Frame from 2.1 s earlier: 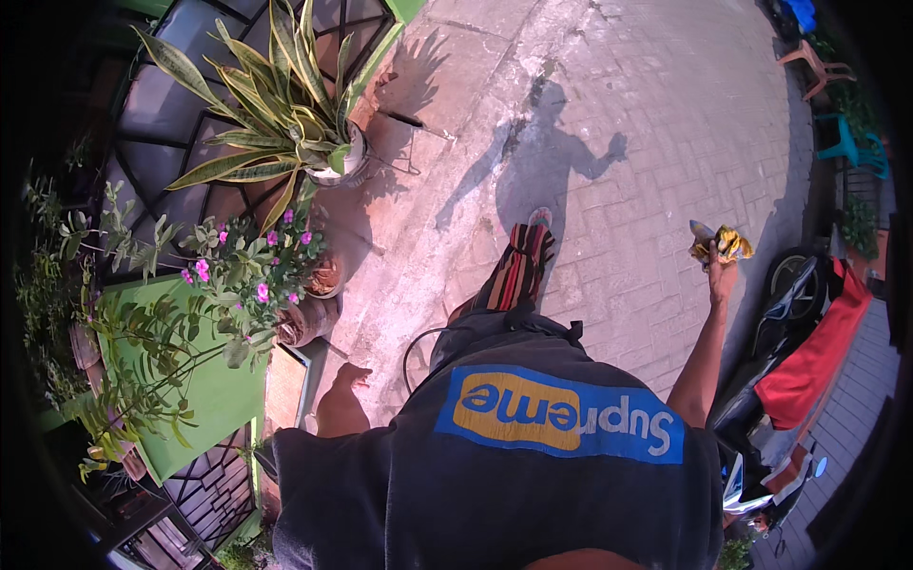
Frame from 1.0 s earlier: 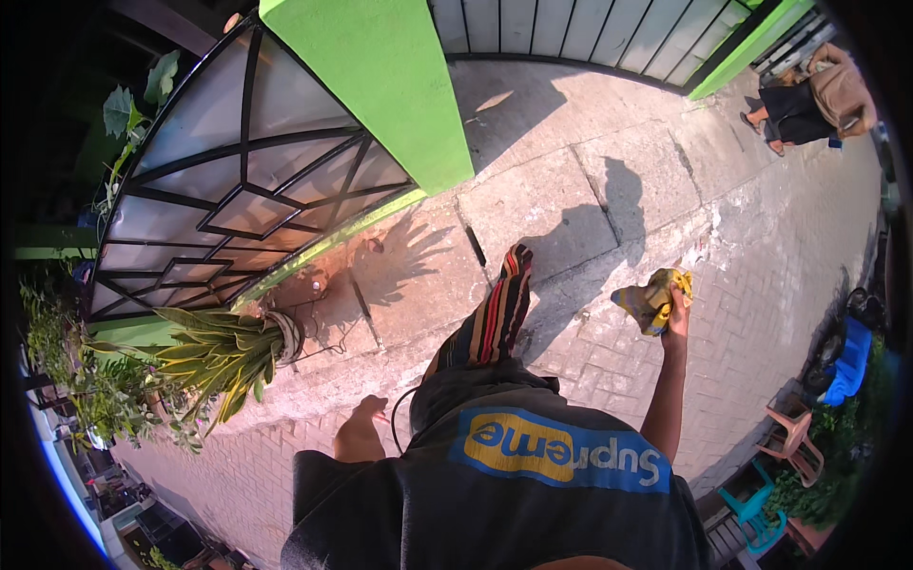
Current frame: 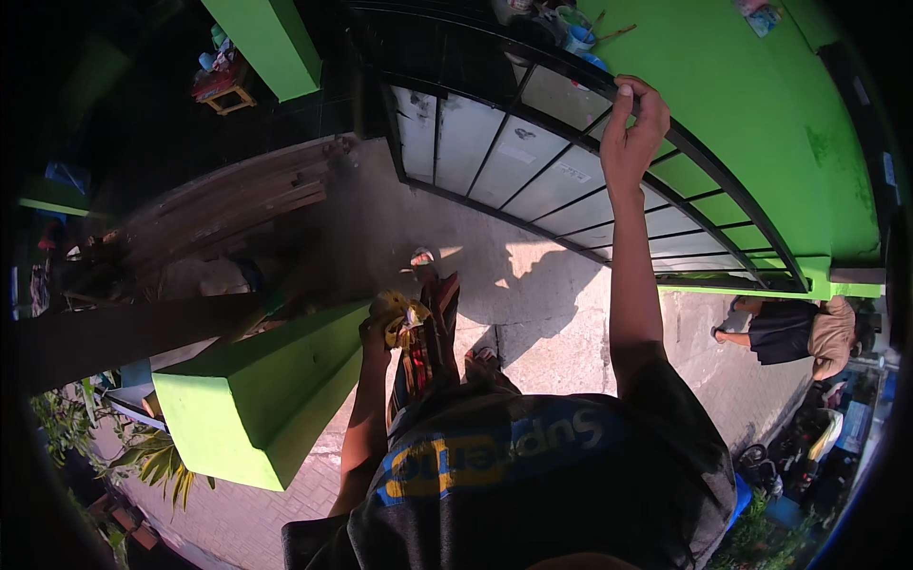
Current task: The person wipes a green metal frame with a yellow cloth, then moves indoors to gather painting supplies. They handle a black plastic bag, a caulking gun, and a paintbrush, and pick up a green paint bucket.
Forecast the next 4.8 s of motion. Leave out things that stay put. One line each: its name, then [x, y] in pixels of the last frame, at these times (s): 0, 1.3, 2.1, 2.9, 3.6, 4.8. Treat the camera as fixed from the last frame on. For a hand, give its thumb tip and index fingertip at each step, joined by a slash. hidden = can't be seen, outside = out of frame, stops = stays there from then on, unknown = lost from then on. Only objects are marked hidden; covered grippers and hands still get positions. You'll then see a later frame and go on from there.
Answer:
yellow cloth: [399, 318] [326, 77] outside outside outside outside
black metal gate: [571, 178] [535, 143] [612, 185] stops
left hand: [388, 313]/[394, 307] [333, 56]/[336, 61] outside outside outside outside
right hand: [621, 88]/[621, 83] outside outside outside outside outside

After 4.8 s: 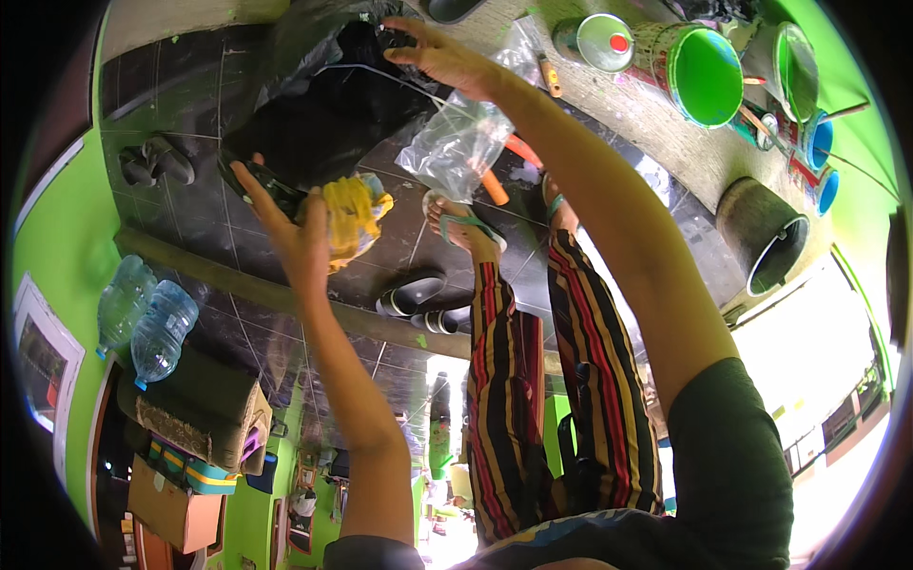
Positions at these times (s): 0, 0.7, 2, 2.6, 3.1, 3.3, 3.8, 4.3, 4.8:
yellow cloth: [354, 218] [316, 239] [298, 251] [292, 251] [334, 273] [366, 273] [395, 392] [435, 469] outside
black plastic bag: [328, 107] [306, 101] [300, 92] [296, 103] [311, 89] [306, 85] [344, 185] [399, 256] [407, 257]
pair of orange-handled paint rollers: [505, 168] [557, 126] [557, 138] [545, 151] [529, 160] [540, 141] [541, 300] [543, 361] [511, 405]
left hand: [313, 195]/[243, 160] [277, 208]/[195, 157] [265, 225]/[173, 172] [256, 221]/[167, 172] [303, 250]/[235, 187] [342, 252]/[291, 178] [375, 349]/[366, 287] [405, 443]/[381, 361] [413, 565]/[342, 486]
right hand: [382, 59]/[383, 29] outside outside outside outside [342, 93]/[377, 66] [321, 324]/[342, 280] [389, 373]/[408, 333] [504, 353]/[527, 310]

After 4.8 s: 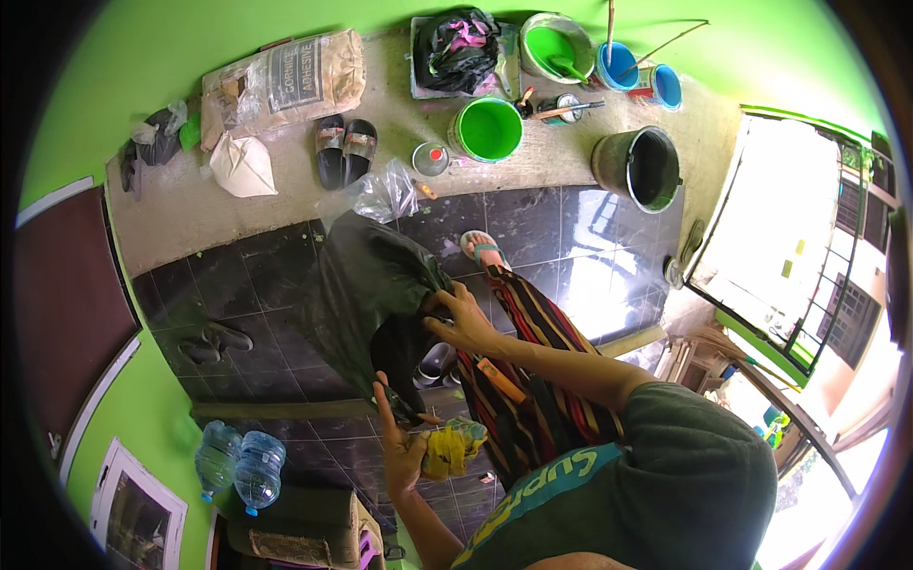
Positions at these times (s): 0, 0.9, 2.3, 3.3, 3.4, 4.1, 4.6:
yellow cloth: [451, 447] [515, 460] [500, 421] [441, 365] [435, 362] [400, 339] [414, 329]
black plastic bag: [378, 306] [366, 296] [398, 289] [421, 261] [418, 260] [403, 265] [408, 258]
pair of orange-handled paint rollers: [499, 379] hidden [520, 343] [510, 334] [507, 333] [485, 331] [486, 333]
green and white paintbrush: hidden hidden hidden [488, 285] [475, 280] [452, 234] [423, 262]
left hand: [427, 438]/[373, 380] [487, 461]/[426, 405] [472, 423]/[410, 376] [413, 355]/[362, 293] [411, 347]/[363, 283] [376, 318]/[340, 262] [393, 315]/[357, 255]
right hand: [428, 323]/[430, 303] [418, 271]/[416, 257] [423, 304]/[411, 285] [520, 286]/[513, 271] [504, 285]/[496, 268] [459, 245]/[458, 228] [422, 271]/[423, 263]

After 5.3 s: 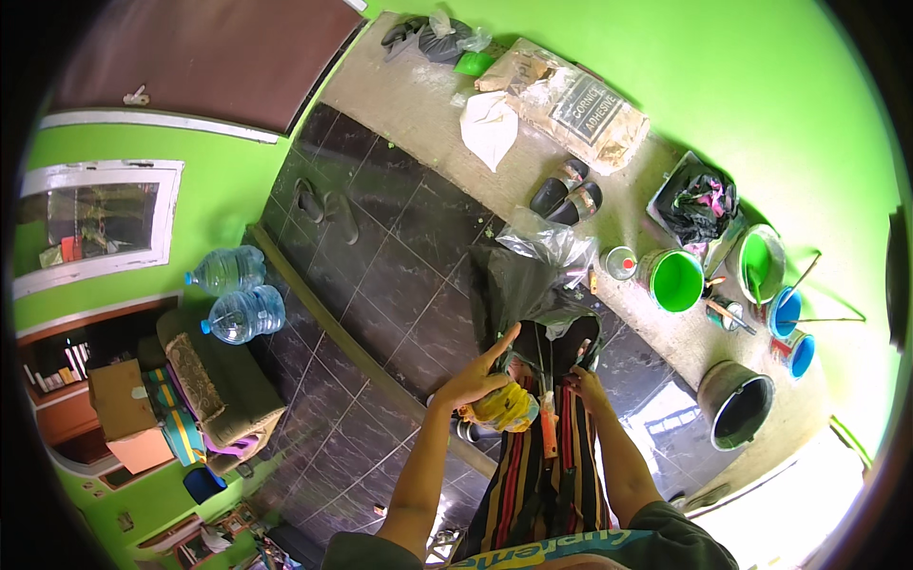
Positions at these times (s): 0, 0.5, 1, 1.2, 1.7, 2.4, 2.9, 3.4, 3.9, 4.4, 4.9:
yellow cloth: [504, 406] [413, 429] [405, 443] [409, 448] [398, 441] [370, 415] [403, 431] [376, 417] [411, 422] [398, 367] [369, 310]
black plastic bag: [535, 313] [460, 338] [430, 350] [431, 350] [427, 355] [419, 332] [414, 331] [424, 322] [475, 293] [502, 293] [476, 255]
pair of orange-handled paint rollers: [549, 427] [538, 437] [506, 438] [499, 445] [509, 437] [472, 436] [425, 465] [460, 445] [467, 459] [494, 441] [489, 354]
left hand: [503, 382]/[517, 327] [401, 409]/[394, 353] [393, 427]/[390, 381] [396, 431]/[398, 385] [379, 425]/[367, 377] [356, 393]/[341, 338] [387, 405]/[392, 352] [365, 386]/[363, 339] [398, 383]/[412, 337] [379, 323]/[401, 307] [359, 272]/[374, 262]
right hand: [574, 370]/[568, 368] [522, 367]/[526, 365] [470, 379]/[488, 367] [466, 379]/[484, 372] [468, 339]/[483, 346] [472, 287]/[486, 287] [394, 350]/[407, 335] [444, 302]/[452, 287] [419, 362]/[429, 338] [606, 338]/[603, 328] [707, 364]/[705, 370]

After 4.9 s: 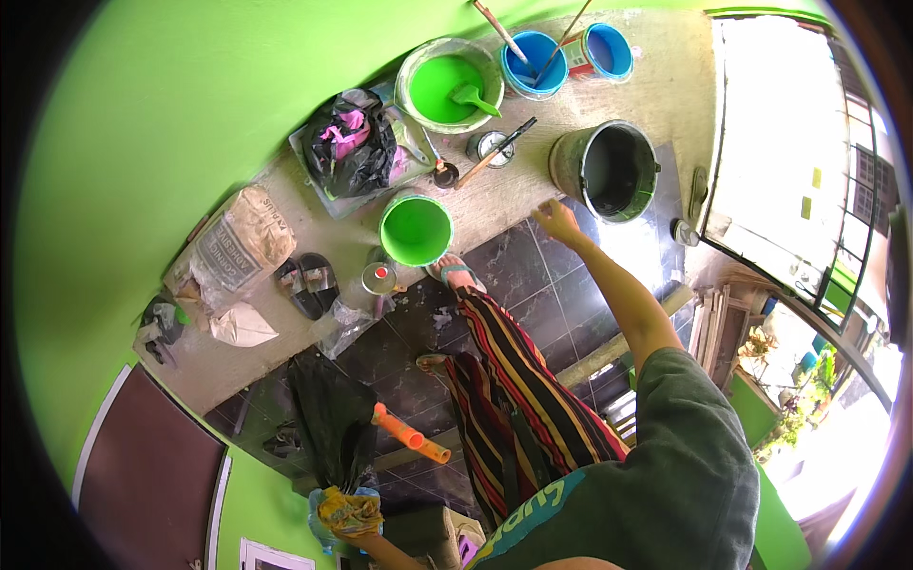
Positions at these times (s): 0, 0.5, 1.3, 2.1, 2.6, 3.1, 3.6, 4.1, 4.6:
yellow cloth: [349, 513] [334, 506] [352, 508] [369, 507] [364, 488] [384, 504] [392, 510] [339, 483] [303, 407]
black plastic bag: [332, 420] [335, 429] [344, 410] [351, 426] [351, 429] [346, 450] [356, 458] [308, 438] [242, 362]
pair of orange-handled paint rollers: [409, 435] [380, 436] [406, 445] [431, 434] [403, 404] [364, 409] [364, 461] [311, 433] [197, 310]
green paint-covered brush: [475, 98] [472, 95] [489, 82] [485, 94] stops
left hand: [326, 516]/[323, 498] [310, 489]/[311, 474] [323, 512]/[324, 496] [342, 518]/[342, 499] [342, 495]/[346, 478] [360, 505]/[360, 488] [370, 510]/[360, 491] [315, 484]/[300, 461] [281, 423]/[277, 400]
right hand: [532, 211]/[541, 207] [488, 103]/[493, 105] [517, 85]/[514, 90] [492, 353]/[498, 335] [494, 367]/[507, 361] [384, 433]/[349, 405] [362, 465]/[345, 451] [309, 436]/[294, 422] [219, 338]/[218, 323]

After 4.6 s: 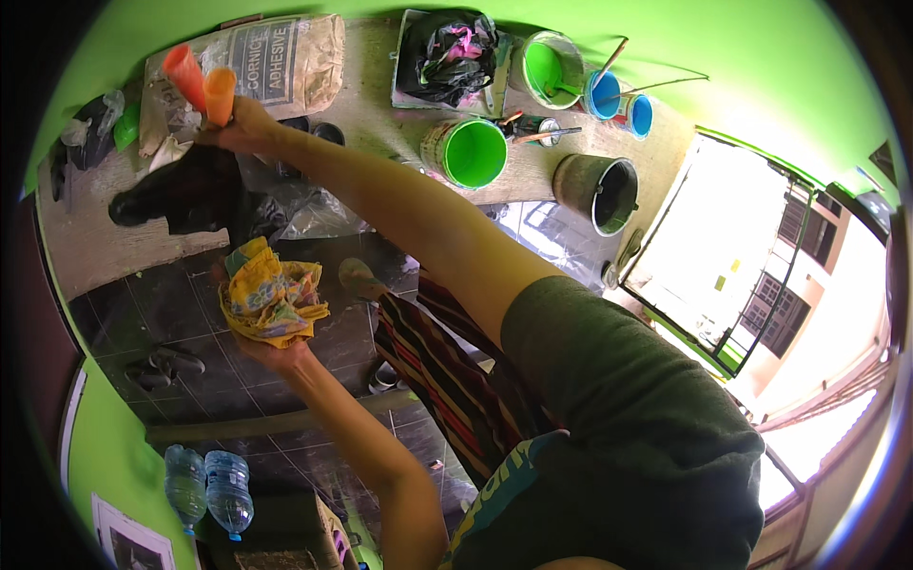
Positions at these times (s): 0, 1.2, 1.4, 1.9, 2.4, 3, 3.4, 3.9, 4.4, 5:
yellow cloth: [272, 295] [263, 288] [281, 306] [287, 301] [292, 313] [300, 320] [306, 319] [329, 295] [388, 310] [295, 307]
black plastic bag: [207, 197] [251, 141] [243, 160] [252, 163] [250, 166] [258, 161] [268, 154] [269, 143] [282, 122] [299, 141]
pair of orange-handled paint rollers: [201, 85] [298, 121] [337, 151] [344, 154] [352, 148] [363, 117] [374, 82] [296, 36] [366, 8] [456, 12]
left hand: [229, 312]/[231, 275] [254, 250]/[226, 201] [278, 272]/[239, 231] [279, 269]/[238, 226] [282, 283]/[245, 248] [290, 290]/[253, 257] [296, 291]/[258, 256] [322, 266]/[276, 226] [352, 289]/[347, 268] [265, 295]/[279, 288]
right hand: [200, 142]/[209, 123] [251, 172]/[243, 150] [273, 182]/[259, 158] [274, 191]/[260, 169] [279, 186]/[263, 165] [288, 163]/[270, 127] [294, 138]/[283, 95] [230, 97]/[226, 69] [287, 25]/[289, 30] [246, 7]/outside

